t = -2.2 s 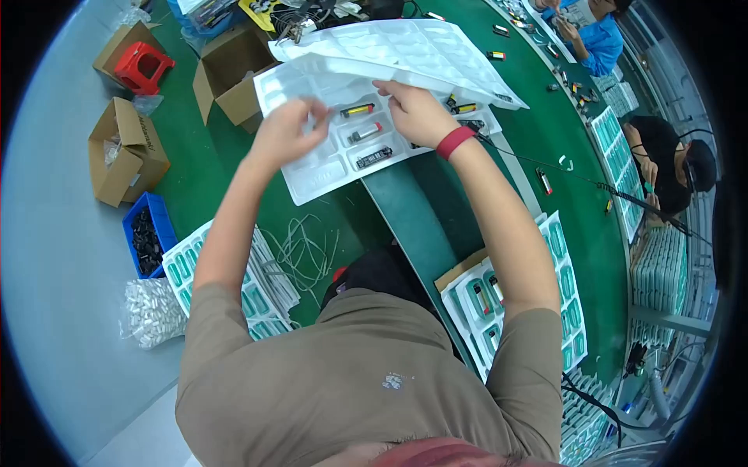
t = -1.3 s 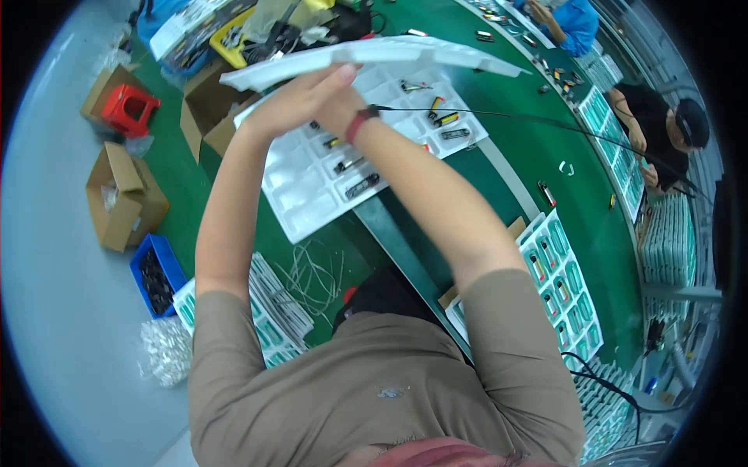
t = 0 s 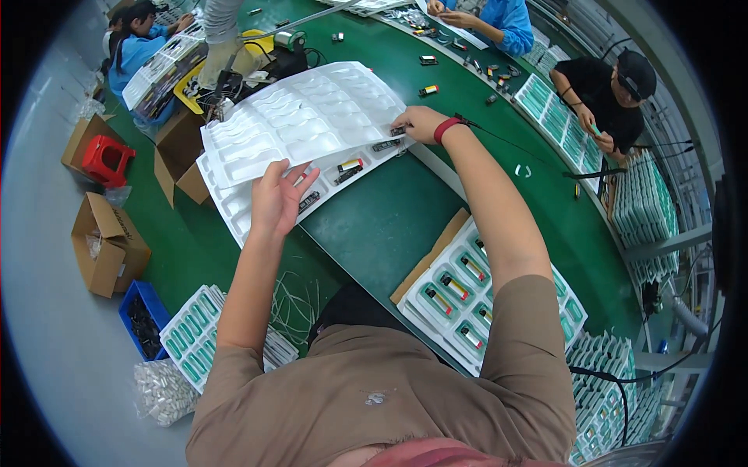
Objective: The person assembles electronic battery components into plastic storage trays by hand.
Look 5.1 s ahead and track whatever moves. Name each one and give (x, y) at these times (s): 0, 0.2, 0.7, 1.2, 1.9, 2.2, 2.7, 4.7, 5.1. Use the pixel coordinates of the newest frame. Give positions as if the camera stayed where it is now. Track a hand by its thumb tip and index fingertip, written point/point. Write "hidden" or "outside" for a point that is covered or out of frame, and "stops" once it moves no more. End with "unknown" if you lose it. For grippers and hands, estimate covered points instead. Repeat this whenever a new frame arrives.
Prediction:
empty white plastic tray: (306, 119) (305, 108) (251, 53) (239, 54) (329, 79) (337, 100) hidden hidden hidden
red-capped battery module: (477, 149) (471, 137) (445, 89) hidden hidden hidden hidden (602, 344) (592, 355)
left hand: (285, 159)/(289, 151) (285, 135)/(291, 133) (178, 91)/(205, 72) (162, 127)/(195, 96) (276, 105)/(291, 85) (268, 252)/(260, 187) (133, 36)/outside (480, 87)/(495, 67) (563, 324)/(567, 318)
right hand: (404, 129)/(394, 128) (401, 132)/(393, 129) (462, 85)/(451, 71) (264, 126)/(268, 122) (471, 87)/(441, 82) (503, 138)/(488, 115) unknown

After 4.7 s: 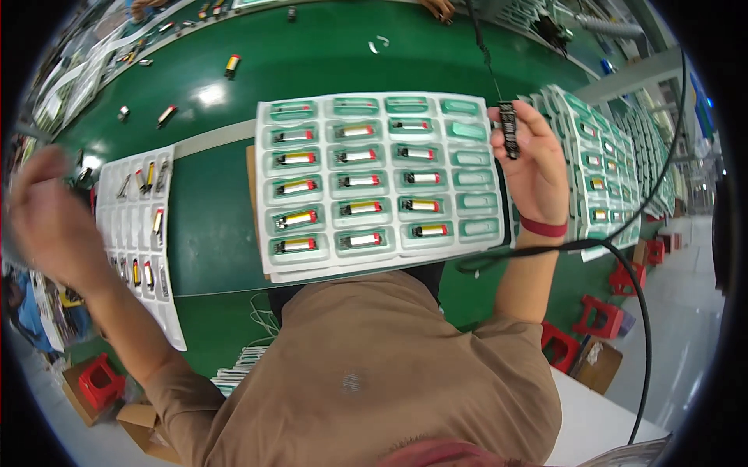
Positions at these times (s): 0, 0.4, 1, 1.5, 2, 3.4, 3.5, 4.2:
teal plastic shell: (467, 131) (478, 130) (446, 131) (413, 138) (409, 136) (435, 161) (437, 163) (461, 131)
red-capped battery module: (508, 128) (516, 145) (478, 149) (436, 145) (420, 147) hidden hidden (459, 132)
left hand: (62, 170)/(53, 147) (457, 137)/(458, 126) (430, 154)/(425, 135) (405, 150)/(409, 134) (387, 143)/(399, 126) (405, 173)/(426, 151) (407, 174)/(429, 152) (454, 116)/(458, 103)
right hand: (525, 136)/(512, 101) (513, 157)/(525, 133) (482, 158)/(486, 138) (444, 156)/(446, 135) (444, 158)/(438, 144) (449, 173)/(444, 149) (449, 174)/(445, 149) (477, 130)/(475, 122)

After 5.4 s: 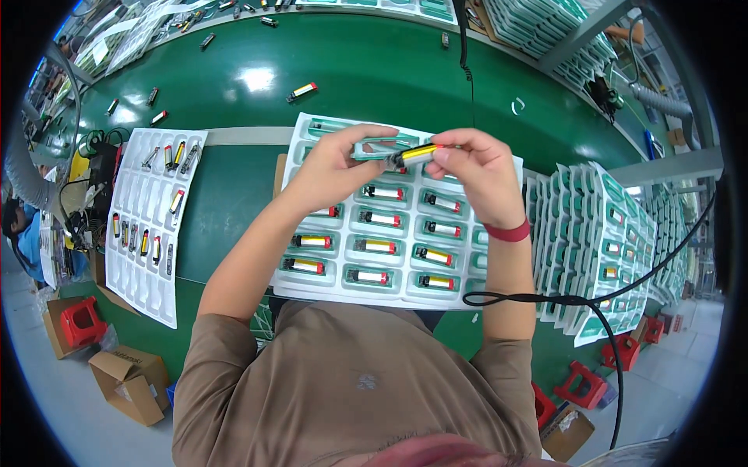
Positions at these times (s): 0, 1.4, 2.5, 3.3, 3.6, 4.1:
teal plastic shell: (383, 147) (413, 173) (507, 161) hidden hidden (502, 165)
red-capped battery module: (416, 153) hidden (506, 161) hidden hidden (502, 165)
red-capped battery module: (303, 91) (303, 91) (303, 91) (355, 98) (390, 147) (522, 227)
red-capped battery module: (157, 250) (157, 250) (155, 250) (230, 217) stops
red-capped battery module: (169, 259) (169, 259) (169, 259) (169, 259) (160, 258) (153, 239)
left hand: (384, 167)/(393, 134) (391, 181)/(414, 163) (165, 263)/(161, 253) (223, 227)/(219, 215) (164, 253)/(157, 248) (163, 242)/(160, 230)
right hand: (440, 149)/(434, 134) (431, 189)/(431, 161) (520, 163)/(518, 157) (391, 90)/(387, 84) (465, 148)/(467, 131) (513, 235)/(517, 218)

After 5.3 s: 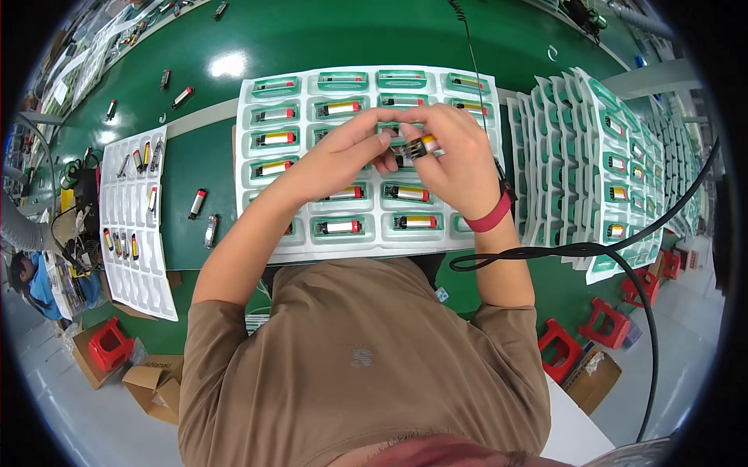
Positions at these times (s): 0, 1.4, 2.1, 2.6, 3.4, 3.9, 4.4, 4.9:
teal plastic shell: (400, 132) (406, 132) (404, 147) (456, 138) (472, 135) stops
teal plastic shell: (476, 164) (476, 164) (476, 164) (476, 164) (476, 164) (476, 164) (484, 161) (414, 134)
red-capped battery module: (417, 147) (407, 133) hidden hidden (473, 135) stops
red-capped battery module: (212, 231) (212, 231) (212, 231) (212, 231) (302, 177) (521, 169) (521, 161) (427, 135)
left hand: (387, 139)/(409, 118) (376, 143)/(406, 119) (384, 150)/(407, 124) (408, 163)/(428, 132) (297, 193)/(297, 168) (452, 190)/(461, 177) (467, 165)/(467, 152) (402, 146)/(418, 120)
right hand: (422, 144)/(418, 124) (436, 157)/(418, 137) (434, 160)/(432, 130) (488, 148)/(491, 133) (399, 194)/(391, 154) (517, 179)/(523, 167) (532, 170)/(536, 158) (448, 140)/(456, 125)

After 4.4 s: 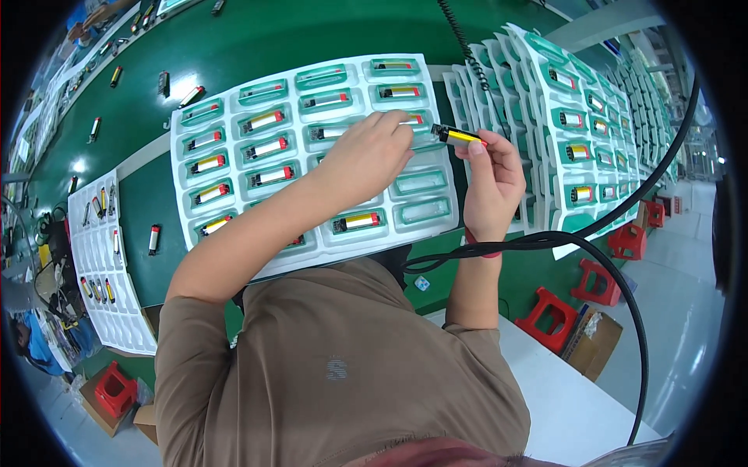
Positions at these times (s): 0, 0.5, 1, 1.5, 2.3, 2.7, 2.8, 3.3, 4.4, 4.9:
teal plastic shell: (421, 145) (334, 132) (334, 129) (333, 128) (374, 149) (424, 151) (420, 151) hidden hidden hidden
teal plastic shell: (418, 182) hidden hidden hidden hidden hidden hidden (239, 130) (266, 114) (289, 127)
red-capped battery module: (459, 137) (342, 131) (338, 129) (332, 127) (395, 144) (419, 152) (416, 151) hidden hidden hidden
red-capped battery module: (192, 96) (192, 96) (192, 96) (192, 96) (192, 96) (192, 96) (192, 96) (258, 64) (262, 114) hidden
left hand: (403, 152)/(400, 139) (324, 147)/(338, 117) (324, 149)/(336, 115) (326, 140)/(337, 116) (344, 159)/(371, 130) (409, 194)/(412, 188) (408, 192)/(408, 185) (239, 143)/(246, 115) (275, 123)/(295, 99) (275, 140)/(295, 105)
right hand: (474, 145)/(477, 130) (369, 131)/(376, 114) (363, 127)/(369, 118) (346, 140)/(355, 122) (386, 155)/(391, 131) (435, 153)/(433, 141) (431, 149)/(429, 134) (277, 62)/(269, 57) (316, 120)/(295, 110) (327, 136)/(311, 111)

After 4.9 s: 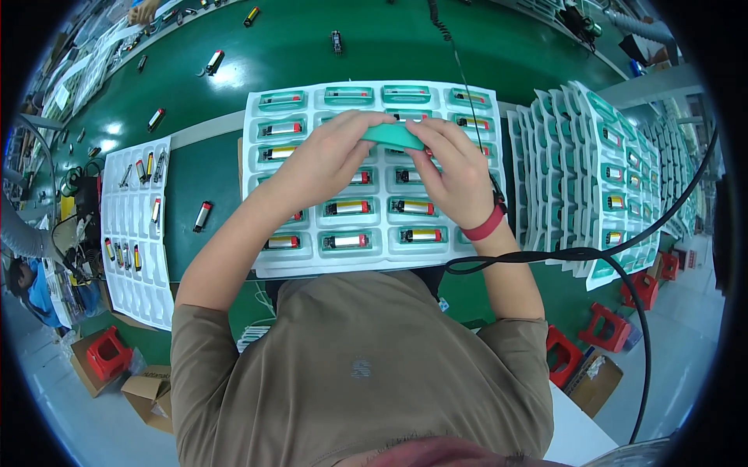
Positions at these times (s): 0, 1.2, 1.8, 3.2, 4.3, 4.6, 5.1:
teal plastic shell: (394, 137) (487, 209) hidden hidden hidden (481, 209) (479, 204)
teal plastic shell: hidden hidden (356, 135) (376, 142) (399, 161) (490, 231) (477, 229)
red-capped battery module: (337, 42) hidden hidden (353, 141) (467, 214) (493, 234) (477, 241)
left hand: (365, 145)/(391, 117) (463, 245)/(468, 240) (340, 154)/(342, 127) (349, 123)/(381, 125) (366, 167)/(394, 140) (265, 165)/(261, 130) (251, 184)/(249, 157)
right hand: (415, 152)/(408, 126) (497, 212)/(497, 201) (374, 35)/(382, 29) (397, 148)/(384, 139) (408, 162)/(412, 139) (502, 232)/(503, 218) (504, 176)/(511, 167)

